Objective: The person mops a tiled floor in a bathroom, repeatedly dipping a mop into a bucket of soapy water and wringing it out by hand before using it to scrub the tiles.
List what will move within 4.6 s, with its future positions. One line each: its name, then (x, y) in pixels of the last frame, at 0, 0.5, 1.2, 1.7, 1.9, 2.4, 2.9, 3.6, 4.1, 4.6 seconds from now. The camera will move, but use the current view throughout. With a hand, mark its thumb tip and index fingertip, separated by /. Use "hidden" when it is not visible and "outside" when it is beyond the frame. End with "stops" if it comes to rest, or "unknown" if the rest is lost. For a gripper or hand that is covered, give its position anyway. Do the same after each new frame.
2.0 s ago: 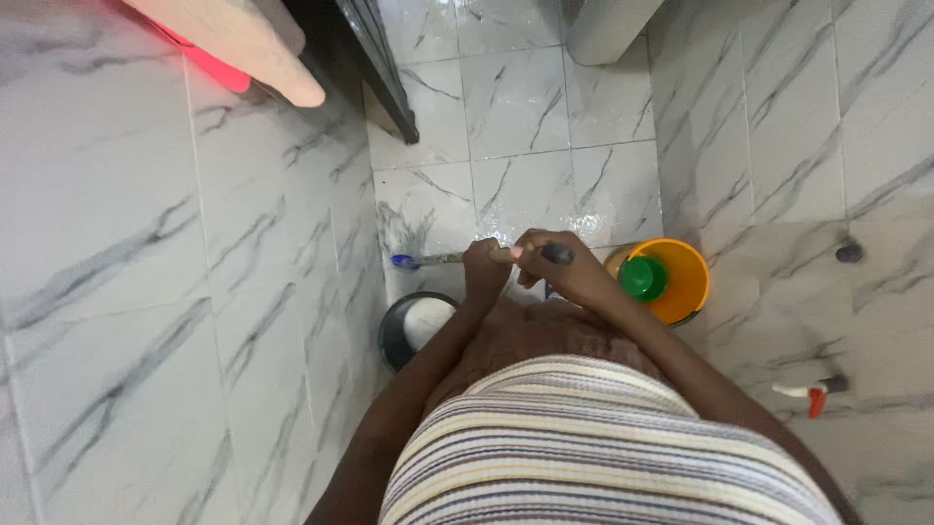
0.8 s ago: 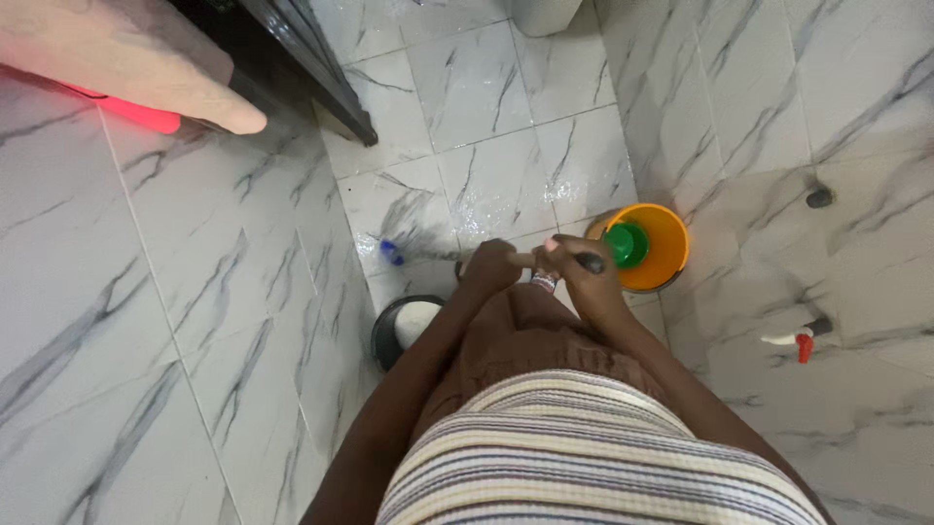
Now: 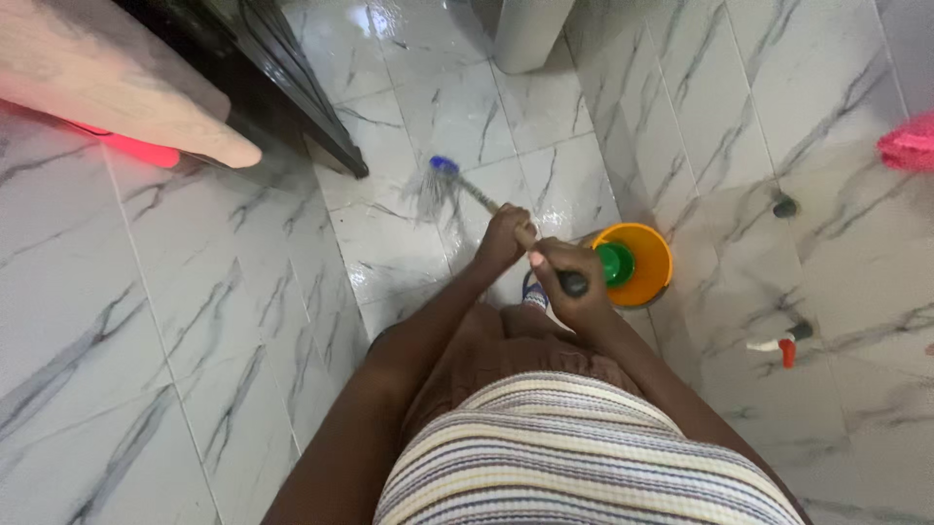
string mop with blue cap and long handle: (486, 203) (540, 226) (474, 271) (557, 201) (635, 151) (806, 132) (755, 156) (922, 81) outside (870, 140)
left hand: (535, 226)/(523, 231) (615, 258)/(602, 250) (539, 275)/(526, 280) (603, 212)/(585, 220) (665, 171)/(646, 180) (848, 158)/(826, 163) (792, 179)/(778, 174) (915, 136)/(893, 137) outside/(902, 172) (907, 193)/(912, 198)
right hand: (534, 259)/(535, 271) (658, 223)/(647, 260) (555, 271)/(553, 291) (628, 240)/(652, 255) (725, 202)/(743, 222) outside outside/(933, 141) outside outside outside

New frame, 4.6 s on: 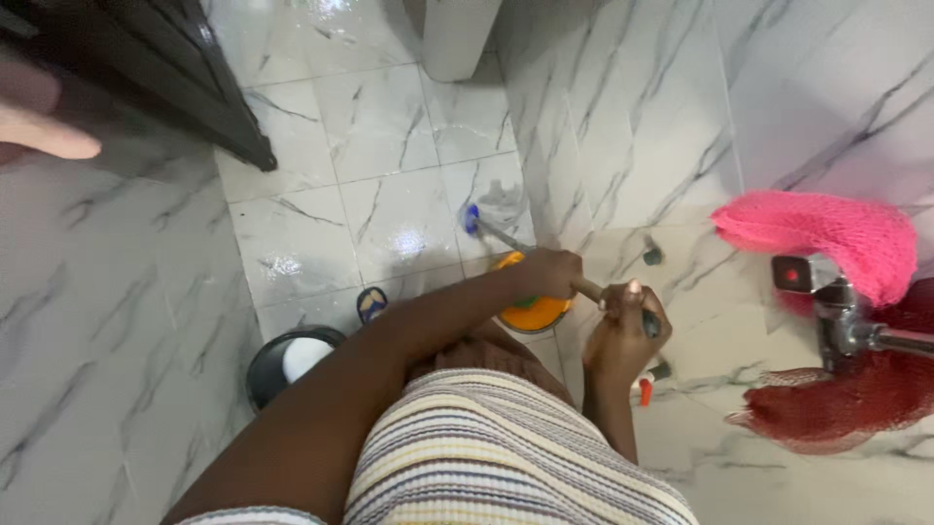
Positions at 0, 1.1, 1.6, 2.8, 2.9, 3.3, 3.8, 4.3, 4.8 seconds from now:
string mop with blue cap and long handle: (522, 248) (400, 282) (341, 246) (336, 313) (323, 291) (238, 260) (239, 306) (328, 305) (317, 322)
left hand: (575, 289)/(582, 293) (469, 307)/(468, 301) (409, 272)/(404, 268) (423, 350)/(435, 316) (397, 327)/(398, 319) (324, 266)/(318, 268) (333, 294)/(317, 301) (403, 326)/(407, 320) (401, 348)/(437, 341)
right hand: (637, 281)/(615, 306) (498, 316)/(494, 333) (390, 302)/(394, 324) (448, 361)/(448, 383) (433, 338)/(428, 338) (279, 297)/(309, 316) (276, 338)/(305, 354) (388, 354)/(390, 362) (445, 342)/(444, 357)

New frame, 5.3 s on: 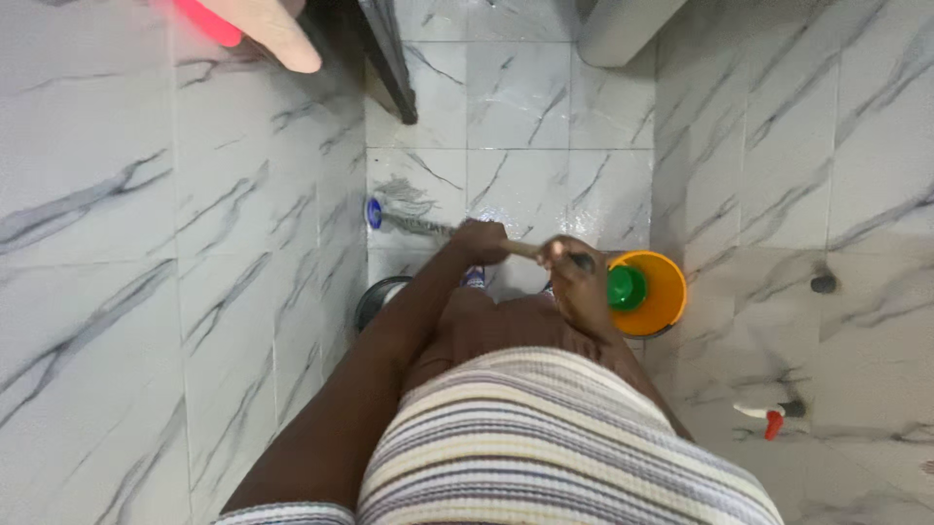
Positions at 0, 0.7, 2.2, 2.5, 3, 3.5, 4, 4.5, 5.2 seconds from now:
string mop with blue cap and long handle: (450, 232) (433, 176) (532, 207) (562, 202) (550, 244) (502, 261) (531, 265) (593, 218) (609, 210)
left hand: (504, 252)/(496, 251) (492, 213)/(495, 211) (582, 220)/(576, 226) (608, 224)/(603, 229) (612, 252)/(617, 255) (552, 275)/(543, 275) (571, 264)/(565, 269) (644, 218)/(616, 228) (668, 231)/(651, 232)
right hand: (550, 249)/(543, 263) (508, 225)/(511, 246) (615, 259)/(634, 274) (639, 258)/(652, 280) (660, 251)/(660, 282) (603, 282)/(600, 312) (616, 281)/(611, 296) (687, 262)/(705, 291) (715, 198)/(712, 234)

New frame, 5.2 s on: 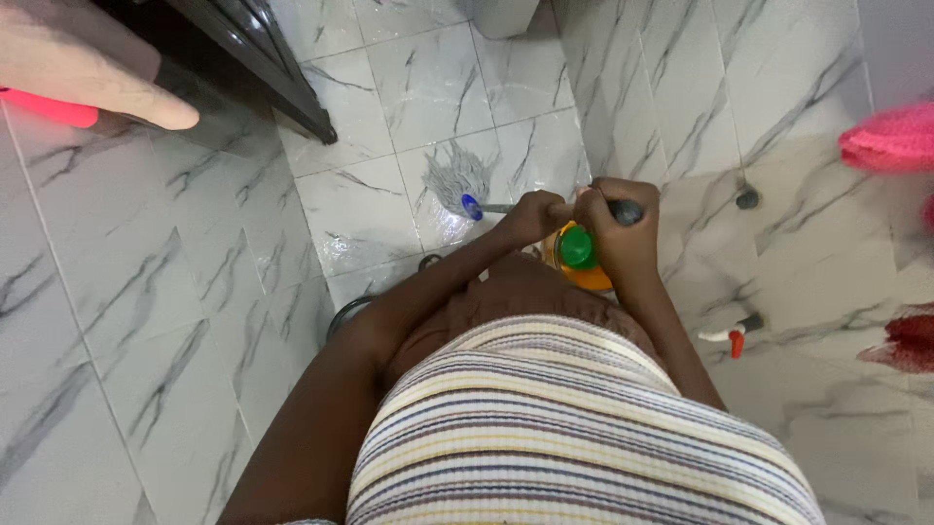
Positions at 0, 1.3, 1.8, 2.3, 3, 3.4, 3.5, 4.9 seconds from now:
string mop with blue cap and long handle: (508, 209) (474, 267) (459, 191) (584, 110) (678, 79) (604, 79) (598, 99) (547, 199)
left hand: (570, 216)/(556, 218) (526, 342)/(526, 328) (510, 249)/(508, 239) (638, 168)/(631, 166) (700, 156)/(693, 141) (593, 127)/(588, 125) (569, 172)/(569, 160) (512, 264)/(505, 249)
right hand: (584, 192)/(588, 225) (563, 377)/(573, 374) (558, 285)/(560, 262) (718, 190)/(713, 163) (792, 125)/(793, 91) (639, 117)/(621, 90) (579, 157)/(557, 139) (533, 224)/(532, 218)

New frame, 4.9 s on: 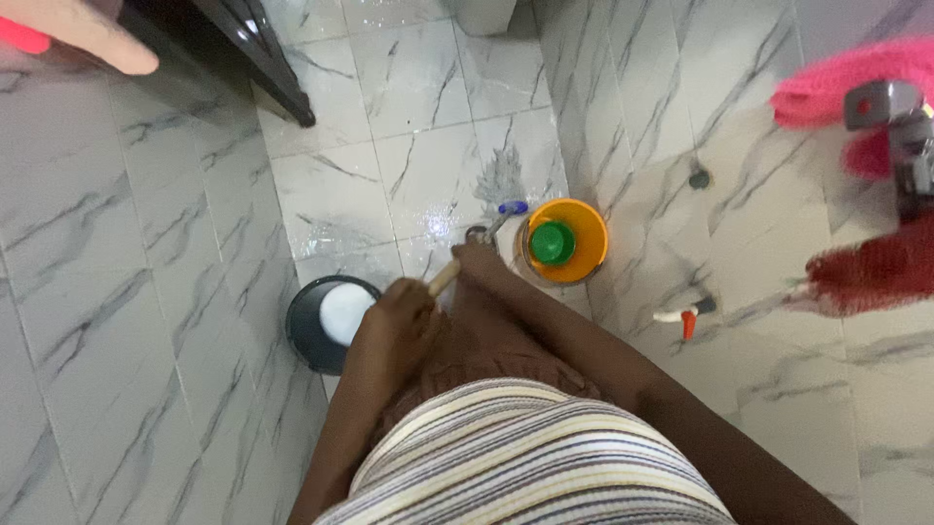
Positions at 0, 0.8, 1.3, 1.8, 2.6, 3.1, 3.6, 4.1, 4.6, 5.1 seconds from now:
string mop with blue cap and long handle: (474, 246) (541, 147) (559, 153) (583, 185) (580, 84) (574, 75) (563, 122) (579, 131) (580, 80) (541, 56)
left hand: (436, 313)/(431, 297) (499, 248)/(484, 260) (504, 214)/(495, 221) (560, 189)/(555, 196) (584, 74)/(575, 93) (645, 120)/(625, 113) (574, 93)/(558, 93) (524, 111)/(556, 148) (732, 32)/(700, 80) outside/(655, 57)
right hand: (461, 267)/(460, 261) (514, 185)/(511, 181) (528, 186)/(528, 183) (548, 212)/(551, 204) (533, 116)/(544, 121) (536, 144)/(541, 142) (540, 170)/(534, 161) (554, 169)/(554, 165) (554, 123)/(544, 116) (522, 103)/(520, 105)

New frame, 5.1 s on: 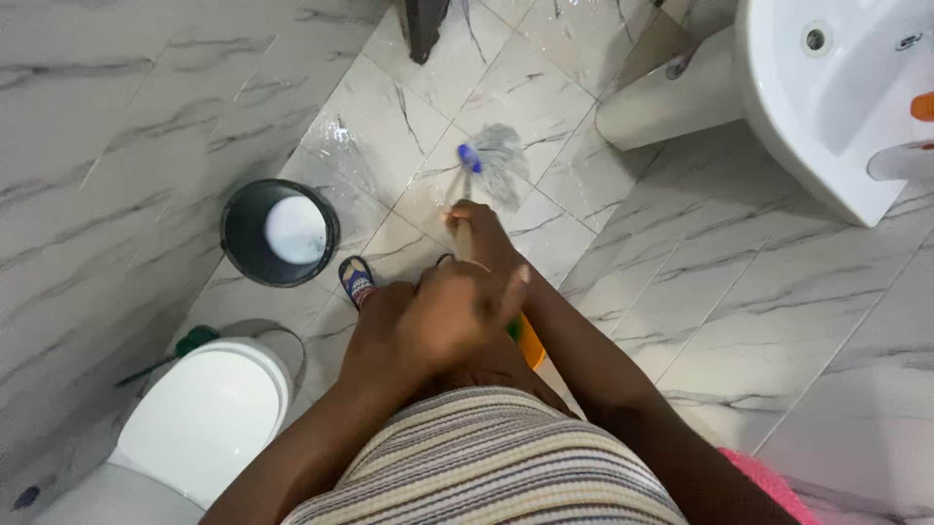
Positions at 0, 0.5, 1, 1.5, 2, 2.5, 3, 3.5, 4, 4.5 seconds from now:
string mop with blue cap and long handle: (464, 213) (385, 248) (456, 278) (427, 301) (392, 304) (364, 285) (299, 249) (300, 250) (379, 204) (268, 218)
left hand: (529, 273)/(492, 300) (228, 231)/(256, 289) (366, 270)/(368, 294) (337, 308)/(330, 345) (310, 355)/(287, 388) (294, 351)/(276, 378) (249, 309)/(258, 342) (114, 369)/(144, 403) (262, 279)/(287, 310) (153, 267)/(204, 312)
right hand: (450, 224)/(450, 224) (371, 261)/(370, 256) (447, 280)/(455, 283) (422, 302)/(431, 300) (397, 302)/(411, 297) (375, 298)/(382, 290) (320, 260)/(323, 252) (318, 282)/(319, 280) (390, 234)/(392, 227) (296, 258)/(317, 253)

